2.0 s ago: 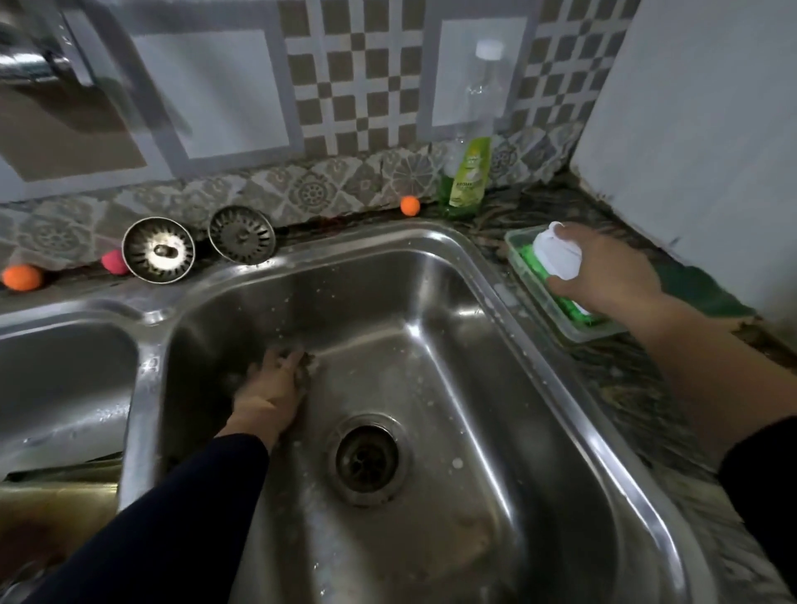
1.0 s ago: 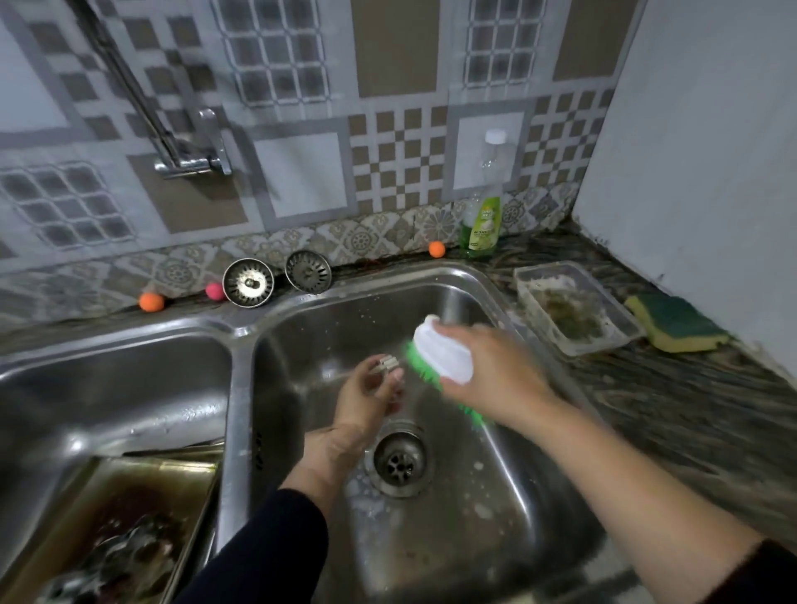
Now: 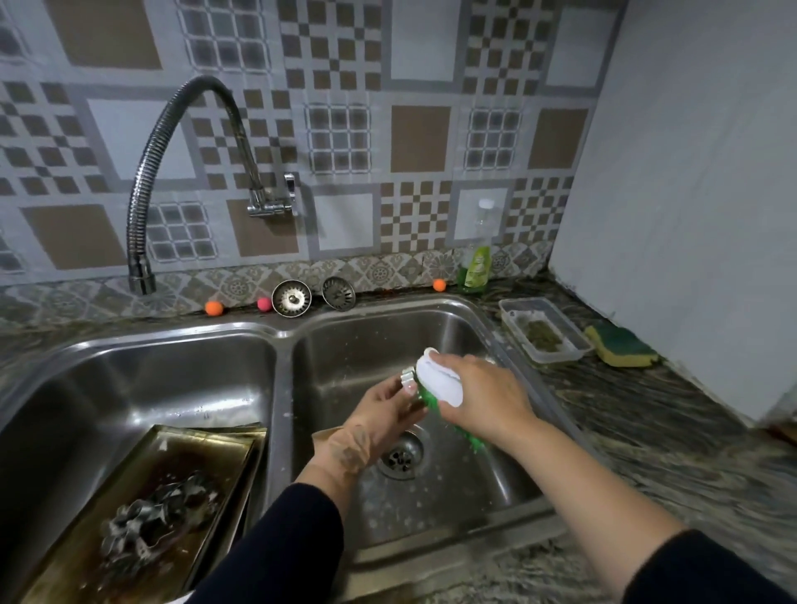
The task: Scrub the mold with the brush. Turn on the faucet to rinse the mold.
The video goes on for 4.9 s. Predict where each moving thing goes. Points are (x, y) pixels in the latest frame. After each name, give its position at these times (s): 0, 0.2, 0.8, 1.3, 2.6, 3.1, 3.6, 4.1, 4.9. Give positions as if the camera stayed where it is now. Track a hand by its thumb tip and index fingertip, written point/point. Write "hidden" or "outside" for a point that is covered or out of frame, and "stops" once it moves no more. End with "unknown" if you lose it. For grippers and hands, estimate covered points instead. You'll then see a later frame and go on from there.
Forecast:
white scrub brush with green bristles: (448, 394) (492, 391) (590, 401) (611, 404) hidden hidden hidden hidden hidden
scalloped round metal mold: (410, 377) (447, 377) (489, 399) (382, 412) (157, 472) stops
flexible chrome faucet spout: (152, 156) (152, 156) (152, 156) (152, 156) (152, 156) (183, 171) (203, 178) (201, 188) (201, 188)
chrome faucet lever handle: (291, 192) (291, 192) (291, 192) (291, 192) (291, 192) (291, 191) (302, 205) (290, 209) (290, 209)
left hand: (415, 390)/(425, 380) (456, 388)/(463, 380) (502, 406)/(484, 385) (404, 417)/(387, 395) (159, 373)/(168, 362) (165, 234)/(200, 231) (190, 247)/(218, 250) (169, 323)/(188, 324) (189, 431)/(202, 439)
right hand: (437, 401)/(426, 346) (478, 401)/(463, 347) (574, 400)/(574, 354) (449, 432)/(448, 407) (248, 437)/(260, 400) (280, 205)/(292, 193) (298, 206)/(283, 200) (231, 372)/(222, 362) (185, 456)/(181, 476)

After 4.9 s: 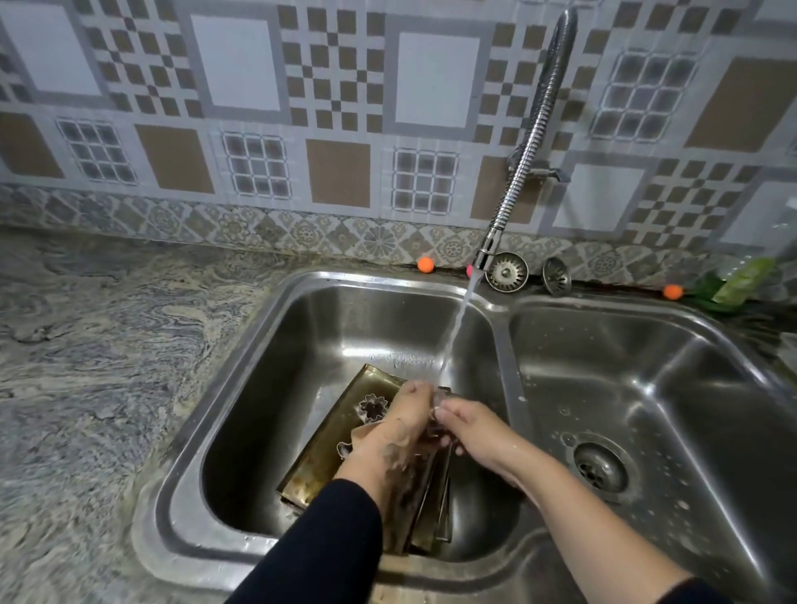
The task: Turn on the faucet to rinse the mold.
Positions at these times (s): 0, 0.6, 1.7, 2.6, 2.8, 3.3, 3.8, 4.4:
metal cookie mold: (438, 412) (438, 398) (441, 388) (616, 415) (618, 414) (625, 417) stops
metal cookie mold: hidden hidden hidden (403, 445) (403, 445) (388, 444) (375, 443) (440, 404)
left hand: (430, 386)/(442, 397) (427, 390)/(446, 379) (430, 383)/(442, 364) (536, 432)/(523, 382) (536, 432)/(521, 383) (425, 442)/(447, 420) (378, 454)/(370, 429) (438, 381)/(448, 400)
right hand: (434, 411)/(427, 428) (446, 369)/(429, 389) (439, 387)/(441, 380) (615, 423)/(622, 399) (611, 422)/(619, 395) (471, 417)/(459, 397) (381, 425)/(372, 429) (442, 401)/(449, 388)

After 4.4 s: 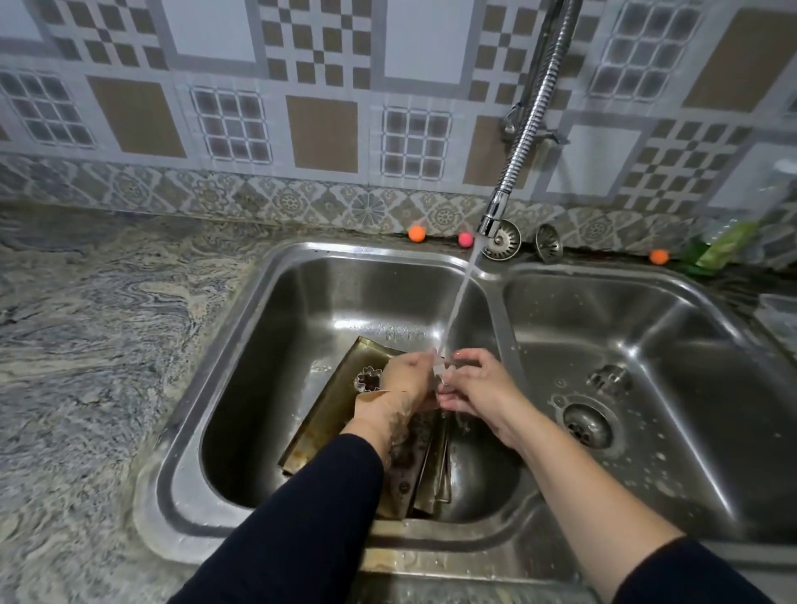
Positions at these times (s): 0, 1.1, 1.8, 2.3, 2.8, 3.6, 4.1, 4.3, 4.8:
metal cookie mold: (442, 375) (445, 367) (588, 367) (634, 384) (633, 388) stops
metal cookie mold: hidden hidden hidden hidden hidden (399, 405) (437, 369) (436, 365) (445, 369)
left hand: (436, 352)/(446, 370) (426, 351)/(440, 340) (544, 386)/(519, 342) (541, 395)/(521, 344) (526, 388)/(521, 358) (386, 401)/(392, 389) (430, 340)/(440, 356) (420, 342)/(446, 352) (439, 354)/(447, 346)
right hand: (441, 372)/(448, 358) (450, 355)/(436, 352) (587, 379)/(579, 350) (627, 398)/(634, 377) (553, 374)/(547, 348) (408, 413)/(396, 416) (439, 382)/(429, 376) (429, 363)/(422, 370) (452, 343)/(441, 359)

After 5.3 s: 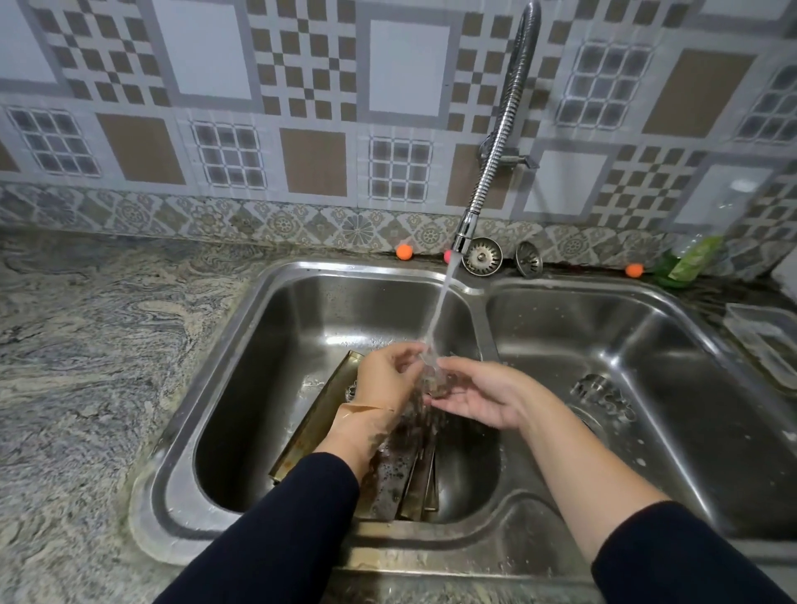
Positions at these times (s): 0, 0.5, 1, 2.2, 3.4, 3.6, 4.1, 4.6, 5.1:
metal cookie mold: (431, 375) (598, 388) (631, 411) (633, 423) stops
metal cookie mold: hidden hidden hidden (376, 428) (429, 389) (435, 383) (469, 369) (639, 395) (636, 396)
left hand: (424, 366)/(430, 347) (522, 396)/(505, 355) (523, 405)/(501, 353) (368, 423)/(371, 411) (425, 368)/(422, 368) (424, 368)/(427, 356) (454, 365)/(461, 350) (521, 401)/(504, 356) (517, 403)/(501, 361)
right hand: (432, 366)/(423, 372) (575, 405)/(585, 384) (629, 423)/(631, 405) (380, 430)/(382, 435) (434, 390)/(433, 376) (418, 396)/(428, 372) (479, 387)/(473, 352) (638, 404)/(642, 402) (646, 399)/(646, 396)

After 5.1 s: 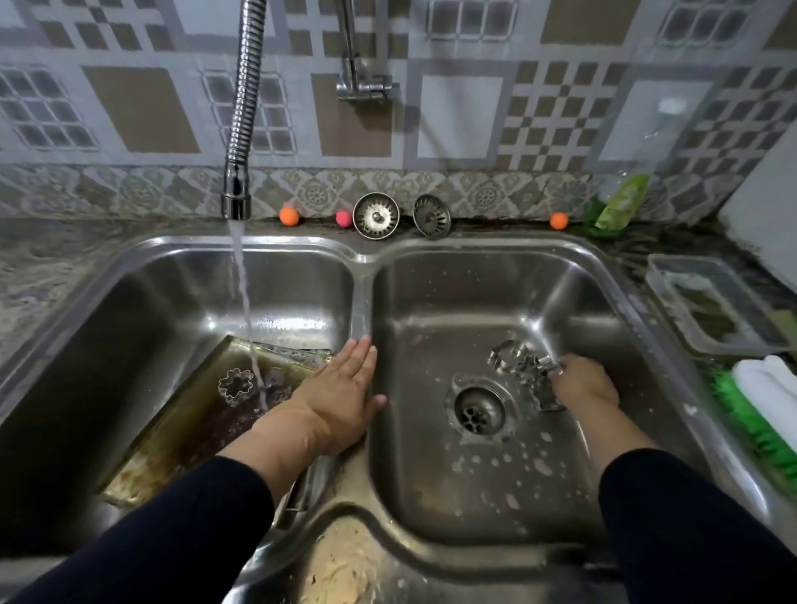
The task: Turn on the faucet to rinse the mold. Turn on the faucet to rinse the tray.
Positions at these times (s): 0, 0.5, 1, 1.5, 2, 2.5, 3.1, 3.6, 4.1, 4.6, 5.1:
scalloped round metal mold: (237, 386) (237, 386) (244, 381) (276, 368) (282, 376) (270, 375) (466, 354) (515, 348) hidden hidden hidden
metal cookie mold: (548, 366) (559, 385) stops
left hand: (382, 391)/(374, 342) (312, 397)/(327, 386) (187, 450)/(210, 417) (251, 360)/(273, 367) (248, 364)/(274, 362) (237, 361)/(258, 362) (363, 372)/(357, 323) (379, 379)/(371, 331) (378, 380)/(371, 334) (221, 413)/(227, 376) (169, 412)/(177, 380)
right hand: (556, 370)/(561, 365) (354, 366)/(354, 345) (241, 417)/(222, 377) (254, 391)/(248, 378) (280, 381)/(255, 371) (240, 385)/(229, 363) (453, 372)/(463, 338) (519, 346)/(530, 338) (505, 349)/(497, 330) (254, 416)/(266, 390) (267, 444)/(292, 427)

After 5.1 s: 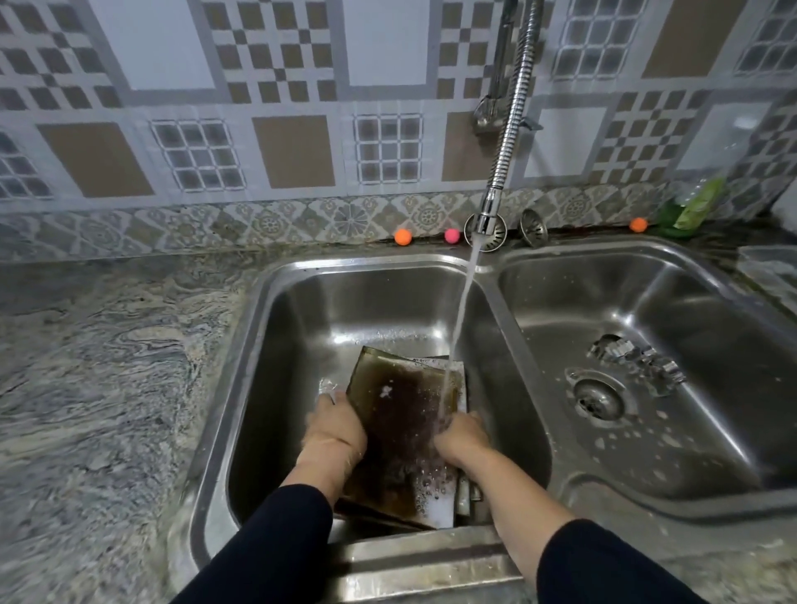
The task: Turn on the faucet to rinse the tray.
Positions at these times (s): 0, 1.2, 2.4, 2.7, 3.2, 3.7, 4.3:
stained rectangular metal baking tray: (398, 436) (452, 350) (465, 327) (476, 290) (640, 216) (663, 369) (573, 402)
left hand: (350, 419)/(340, 392) (429, 346)/(427, 294) (415, 318)/(393, 292) (491, 352)/(464, 298) (561, 274)/(594, 186) (595, 389)/(553, 336) (569, 395)/(539, 350)
right hand: (436, 443)/(445, 427) (424, 267)/(460, 238) (535, 244)/(550, 202) (563, 227)/(587, 185) (653, 205)/(670, 180) (677, 353)/(710, 325) (588, 403)/(603, 366)

